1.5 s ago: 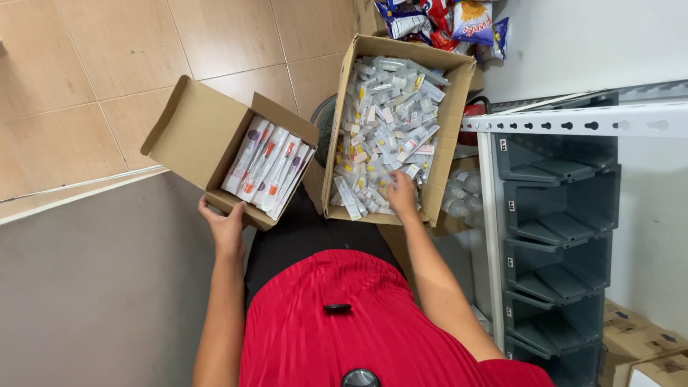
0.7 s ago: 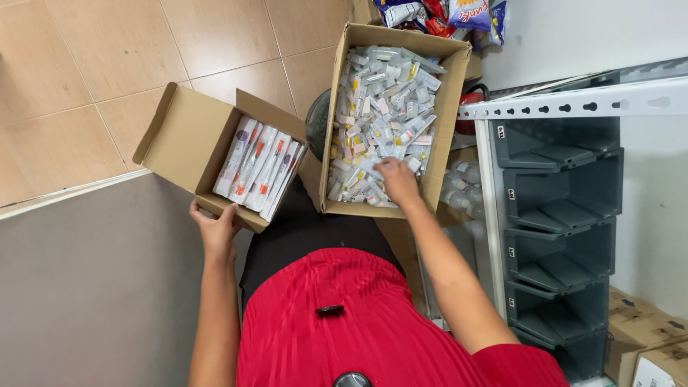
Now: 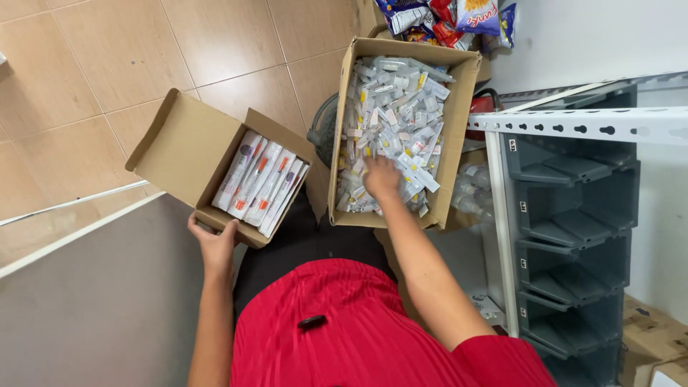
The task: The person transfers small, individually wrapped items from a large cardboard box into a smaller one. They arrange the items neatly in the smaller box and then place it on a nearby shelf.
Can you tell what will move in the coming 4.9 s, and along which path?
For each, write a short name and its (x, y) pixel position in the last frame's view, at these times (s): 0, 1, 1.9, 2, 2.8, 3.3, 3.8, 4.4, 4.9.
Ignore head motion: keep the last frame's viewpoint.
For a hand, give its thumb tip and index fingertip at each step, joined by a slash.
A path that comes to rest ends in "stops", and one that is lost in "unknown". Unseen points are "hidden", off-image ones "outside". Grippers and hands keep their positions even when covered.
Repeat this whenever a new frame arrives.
Sure-Guard insulin syringe box: (257, 181) (262, 183) (294, 183) (301, 189) (302, 210) (303, 207) (306, 210) (301, 211) (261, 198)
bunch of wrapped orange-capped syringes: hidden (362, 161) (414, 179) (425, 170) (297, 208) (296, 209) (296, 213) (302, 211) hidden
left hand: (235, 222)/(199, 211) (238, 221)/(201, 210) (259, 218)/(222, 193) (265, 219)/(230, 192) (265, 215)/(237, 179) (268, 215)/(239, 181) (269, 219)/(242, 183) (263, 226)/(238, 189) (231, 235)/(198, 212)
right hand: (368, 175)/(367, 157) (362, 178)/(366, 169) (411, 198)/(414, 196) (415, 192)/(416, 186) (323, 214)/(314, 205) (326, 214)/(315, 209) (326, 211)/(318, 204) (371, 198)/(369, 189) (375, 200)/(372, 190)

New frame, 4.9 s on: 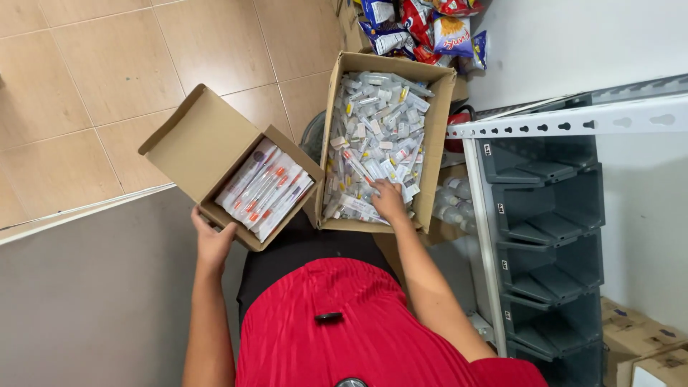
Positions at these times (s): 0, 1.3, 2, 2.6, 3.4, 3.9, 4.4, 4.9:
Sure-Guard insulin syringe box: (263, 189) (299, 201) (300, 204) (244, 185) (242, 196) (246, 191) (250, 189) (259, 192)
wrapped orange-capped syringe: (359, 169) (296, 202) (294, 192) hidden hidden hidden hidden hidden
left hand: (233, 224)/(200, 203) (263, 211)/(242, 172) (261, 215)/(240, 175) (224, 223)/(192, 212) (218, 234)/(179, 219) (223, 226)/(186, 209) (225, 223)/(189, 205) (229, 222)/(192, 200)
right hand: (373, 195)/(370, 185) (316, 213)/(312, 198) (324, 200)/(320, 193) (375, 202)/(379, 184) (331, 198)/(333, 173) (366, 193)/(367, 182) (384, 170)/(384, 158) (356, 150)/(366, 133)

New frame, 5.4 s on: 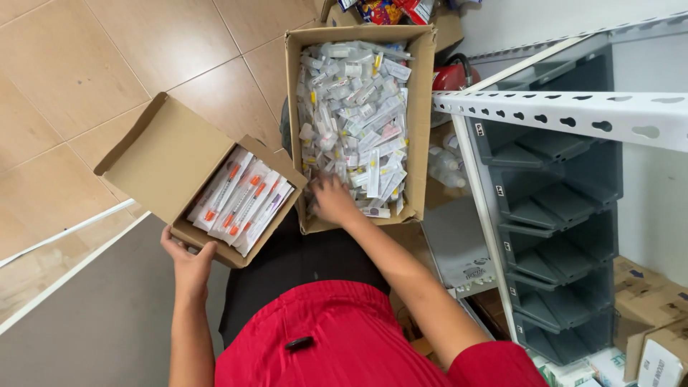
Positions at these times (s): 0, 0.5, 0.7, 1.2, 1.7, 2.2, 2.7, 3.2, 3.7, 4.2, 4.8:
Sure-Guard insulin syringe box: (239, 201) (241, 200) (242, 200) (240, 189) (240, 180) (240, 182) (251, 193) (305, 217) (362, 270) (379, 276) (354, 295)
left hand: (212, 242)/(170, 224) (212, 237)/(171, 218) (212, 233)/(172, 214) (210, 224)/(171, 205) (212, 215)/(175, 195) (210, 213)/(174, 194) (216, 221)/(179, 194) (250, 240)/(218, 199) (313, 280)/(274, 248) (342, 280)/(320, 239) (320, 288)/(315, 223)
right hand: (317, 205)/(315, 181) (357, 78)/(362, 53) (335, 90)/(341, 59) (333, 167)/(332, 139) (355, 63)/(360, 37) (341, 116)/(335, 99) (346, 167)/(344, 142) (363, 205)/(355, 177) (411, 278)/(409, 215) (422, 294)/(421, 239) (410, 295)/(420, 253)

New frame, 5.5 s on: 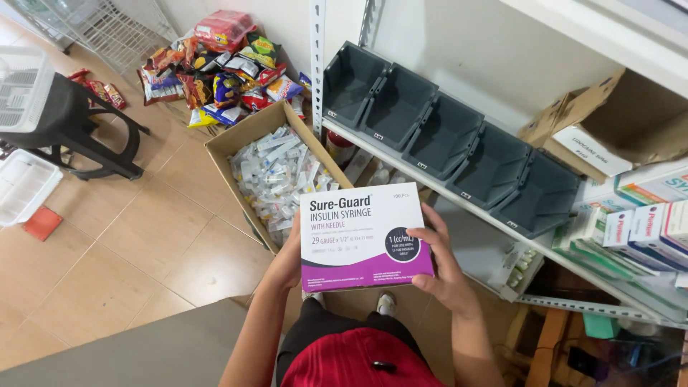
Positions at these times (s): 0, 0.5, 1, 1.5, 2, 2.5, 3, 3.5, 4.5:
Sure-Guard insulin syringe box: (364, 238) (442, 186) (455, 166) (460, 160) (463, 61) outside outside outside outside
left hand: (306, 215)/(308, 202) (393, 217)/(350, 149) (384, 177)/(363, 128) (405, 149)/(386, 109) (406, 144)/(341, 35) outside outside (434, 49)/(427, 19) (478, 232)/(483, 213)
right hand: (416, 272)/(409, 232) (485, 205)/(479, 192) (510, 229)/(520, 165) (467, 226)/(500, 182) (482, 157)/(512, 122) outside outside (445, 134)/(456, 107) (486, 257)/(484, 241)

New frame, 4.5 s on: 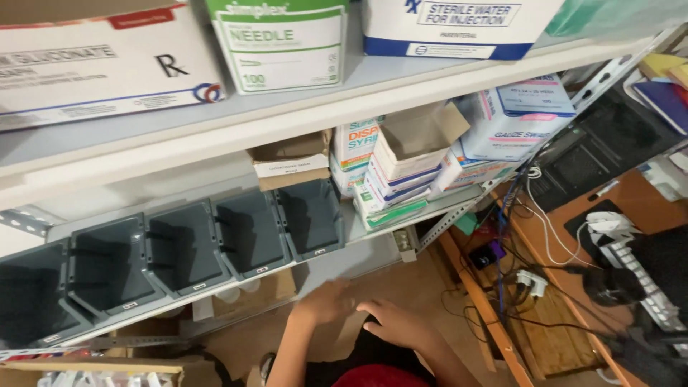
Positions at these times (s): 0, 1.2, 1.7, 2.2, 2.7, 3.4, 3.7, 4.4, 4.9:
small open cardboard box with white label: (290, 158) (290, 158) (290, 158) (287, 125) (207, 286) outside outside outside outside
left hand: (349, 303)/(346, 279) outside (252, 337)/(243, 314) (273, 271)/(272, 249) (184, 371)/(138, 337) outside outside outside outside
right hand: (364, 327)/(358, 308) (312, 383)/(291, 370) (305, 277)/(295, 252) (295, 158)/(295, 139) (242, 323)/(231, 322) outside outside outside outside

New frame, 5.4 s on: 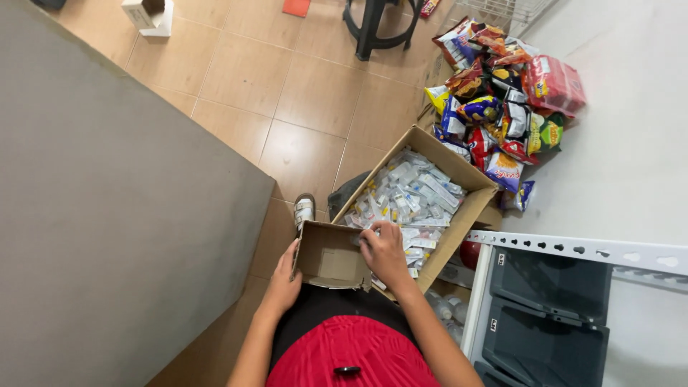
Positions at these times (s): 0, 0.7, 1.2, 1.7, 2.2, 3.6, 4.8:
small open cardboard box with white label: (332, 256) (339, 255) (341, 248) (341, 247) (336, 246) (345, 219) (349, 227)
small clear vial: (362, 239) (365, 238) (369, 234) (366, 232) hidden (369, 200) (368, 210)
small clear vial: hidden hidden (408, 195) (422, 206) (352, 229) (352, 199) (332, 210)
small clear vial: hidden hidden hidden hidden hidden (401, 177) (327, 235)
left hand: (296, 272)/(294, 239) (302, 266)/(300, 239) (306, 258)/(304, 233) (304, 254)/(303, 229) (303, 255)/(302, 231) (310, 226)/(306, 205) (315, 244)/(304, 219)
right hand: (362, 244)/(364, 237) (388, 227)/(391, 221) (404, 200)/(412, 191) (407, 213)/(417, 201) (349, 237)/(347, 219) (396, 179)/(400, 172) (332, 236)/(330, 229)

